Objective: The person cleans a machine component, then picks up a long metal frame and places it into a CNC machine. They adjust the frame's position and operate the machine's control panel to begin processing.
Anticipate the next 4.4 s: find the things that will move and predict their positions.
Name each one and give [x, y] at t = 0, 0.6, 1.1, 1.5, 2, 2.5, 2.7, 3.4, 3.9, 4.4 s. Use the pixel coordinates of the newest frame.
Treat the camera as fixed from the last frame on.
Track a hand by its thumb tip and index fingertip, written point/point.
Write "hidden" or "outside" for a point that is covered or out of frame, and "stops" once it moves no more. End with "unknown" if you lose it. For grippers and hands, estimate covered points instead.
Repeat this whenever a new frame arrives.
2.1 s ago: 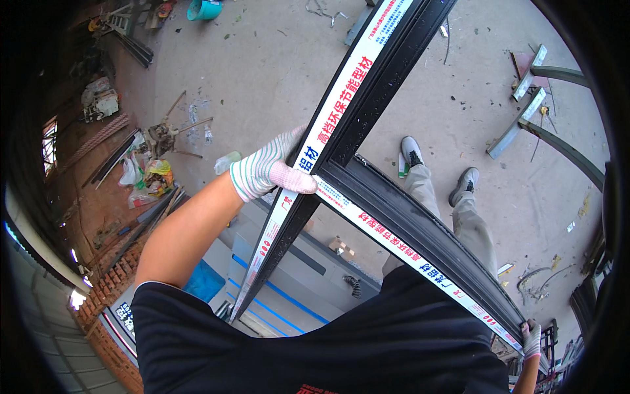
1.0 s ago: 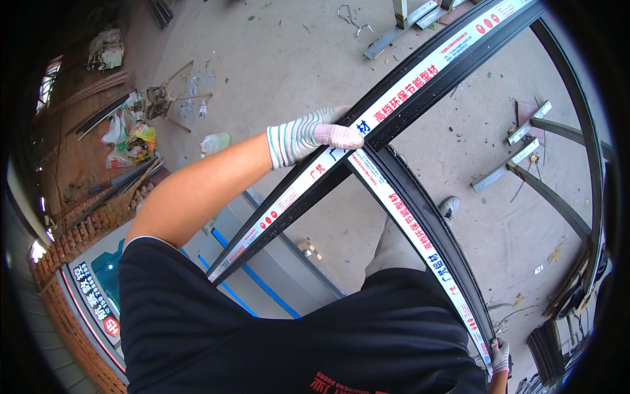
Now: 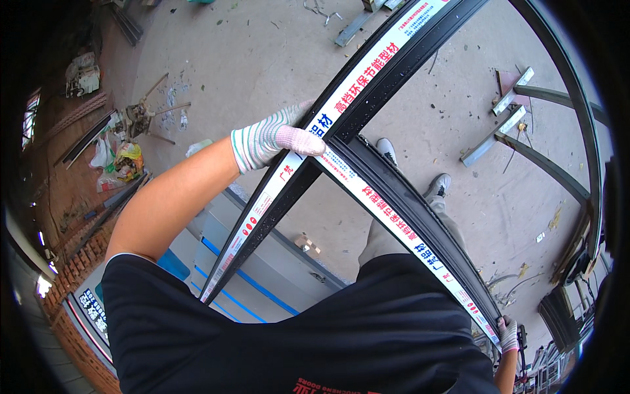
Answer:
narrow black aluminum profile with white label tape: [428, 239] [428, 240] [391, 268] [388, 285] [392, 290] [394, 292] [389, 298] [428, 247] [478, 275] [509, 298]
wide black aluminum profile with white label tape: [335, 120] [334, 119] [411, 90] [434, 64] [421, 60] [441, 69] [418, 87] [345, 147] [523, 106] [523, 106]
left hand: [318, 154]/[344, 112] [315, 153]/[341, 113] [302, 158]/[327, 120] [300, 168]/[317, 124] [299, 174]/[315, 122] [296, 170]/[314, 127] [291, 172]/[306, 133] [310, 142]/[294, 81] [363, 190]/[361, 145] [263, 164]/[273, 123]
right hand: [498, 318]/[500, 328] [499, 317]/[501, 327] [495, 324]/[499, 320] [495, 325]/[499, 320] [495, 329]/[499, 324] [495, 326]/[500, 323] [494, 326]/[497, 327] [497, 307]/[500, 314] [505, 292]/[502, 297] [520, 301]/[512, 304]

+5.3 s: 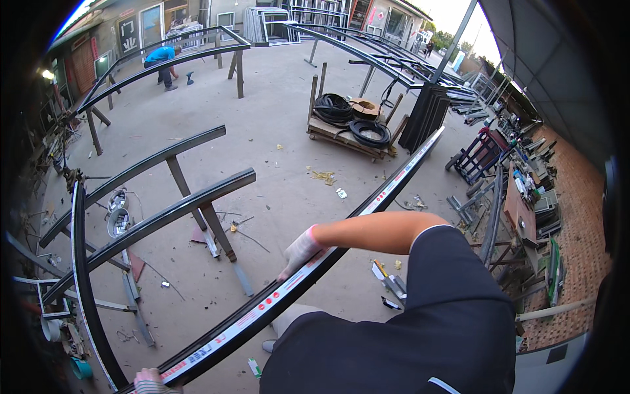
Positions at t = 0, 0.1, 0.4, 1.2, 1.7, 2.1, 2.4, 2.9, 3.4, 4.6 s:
narrow black aluminum profile with white label tape: [285, 286] [297, 286] [331, 273] [279, 257] [253, 189] [220, 123] [215, 99] [194, 107] [242, 225] [213, 384]
left hand: [180, 372]/[159, 373] [168, 382]/[146, 380] [137, 390]/[120, 385] unknown
right hand: [283, 280]/[301, 278] [309, 269]/[321, 263] [340, 257]/[348, 257] [349, 209]/[354, 217] [296, 177]/[296, 188] [228, 116]/[220, 126] [195, 59]/[187, 69] [182, 24]/[157, 40] [192, 26]/[173, 38] [146, 195]/[139, 204]

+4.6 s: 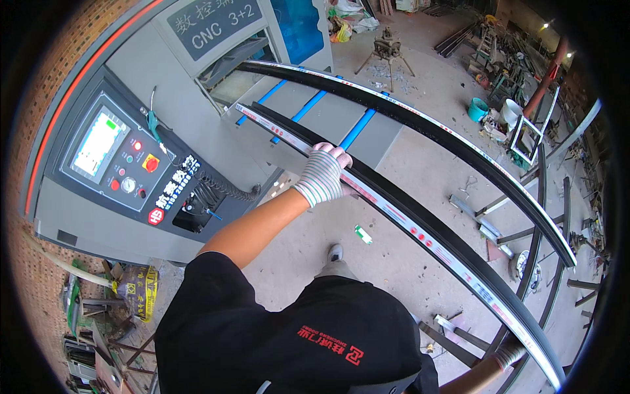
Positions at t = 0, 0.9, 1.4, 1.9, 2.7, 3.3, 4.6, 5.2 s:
narrow black aluminum profile with white label tape: [433, 239] [360, 172] [346, 168] [332, 164] [322, 160] [338, 166] [379, 170] [379, 170]
wide black aluminum profile with white label tape: [428, 125] [428, 125] [428, 125] [428, 125] [428, 125] [428, 125] [415, 124] [418, 118]
left hand: [351, 188]/[346, 166] [280, 133]/[274, 116] [276, 135]/[270, 119] [268, 133]/[263, 117] [263, 131]/[259, 115] [281, 137]/[282, 119] [366, 144]/[358, 133] [355, 88]/[362, 100]
right hand: [531, 336]/[532, 324] [487, 248]/[479, 244] [457, 223]/[449, 223] [446, 216]/[438, 220] [442, 216]/[428, 218] [427, 215]/[426, 211] [469, 169]/[479, 163] [506, 190]/[518, 184]

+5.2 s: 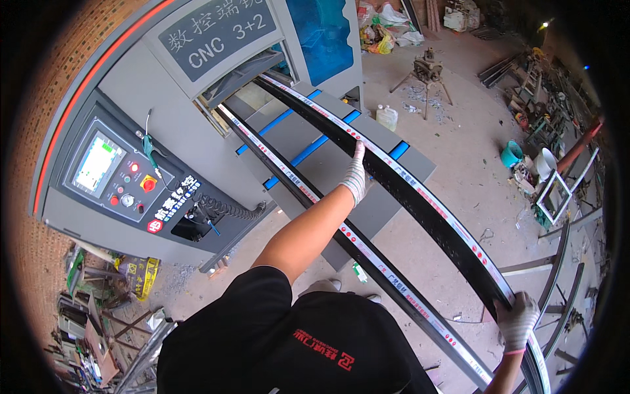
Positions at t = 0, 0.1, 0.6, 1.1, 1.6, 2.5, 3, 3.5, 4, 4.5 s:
wide black aluminum profile with white label tape: [423, 202] [424, 221] [378, 285] outside outside outside outside outside [327, 393] [427, 294]
left hand: [359, 142]/[371, 151] [357, 150]/[371, 159] [374, 256]/[384, 267] [378, 365]/[400, 366] outside outside [291, 376]/[322, 364] [261, 349]/[273, 344] [263, 286]/[281, 272] [325, 230]/[351, 209]
right hand: [498, 304]/[514, 304] [494, 340]/[510, 340] outside unknown

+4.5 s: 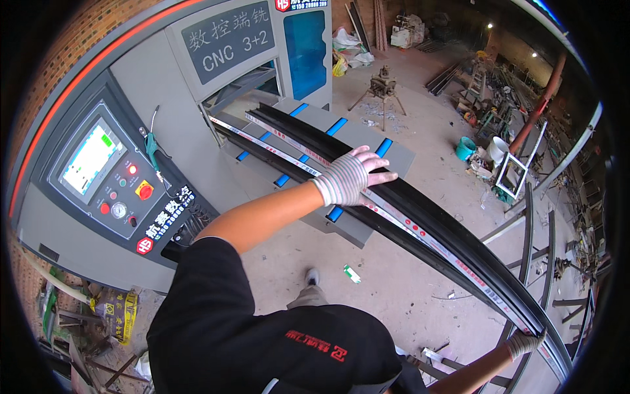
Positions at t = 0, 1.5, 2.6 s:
wide black aluminum profile with white label tape: [448, 239] [372, 174] [355, 181]
left hand: [365, 196]/[389, 171] [296, 111]/[275, 113] [280, 106]/[264, 111]
right hand: [545, 327]/[544, 317] [462, 193]/[454, 196] [485, 228]/[480, 232]

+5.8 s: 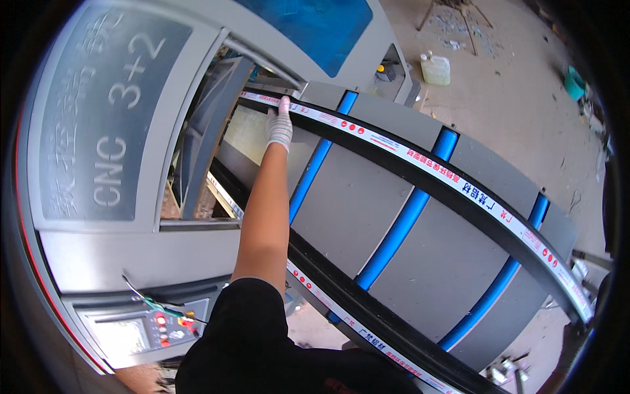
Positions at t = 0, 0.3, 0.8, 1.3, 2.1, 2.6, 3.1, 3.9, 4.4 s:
narrow black aluminum profile with white label tape: [369, 325] [369, 325] [379, 317] [392, 315] [406, 289] [402, 305] [414, 308] [391, 316] [384, 301]
wide black aluminum profile with white label tape: [458, 194] [483, 185] [507, 172] [507, 172] [507, 172] [494, 179] [483, 192] stops
left hand: [285, 97]/[270, 109] [287, 92]/[271, 105] [292, 195]/[252, 189] [276, 207]/[254, 224] [267, 202]/[257, 208] [267, 207]/[255, 213] [271, 208]/[250, 218] [277, 208]/[258, 226] [239, 312]/[222, 314]

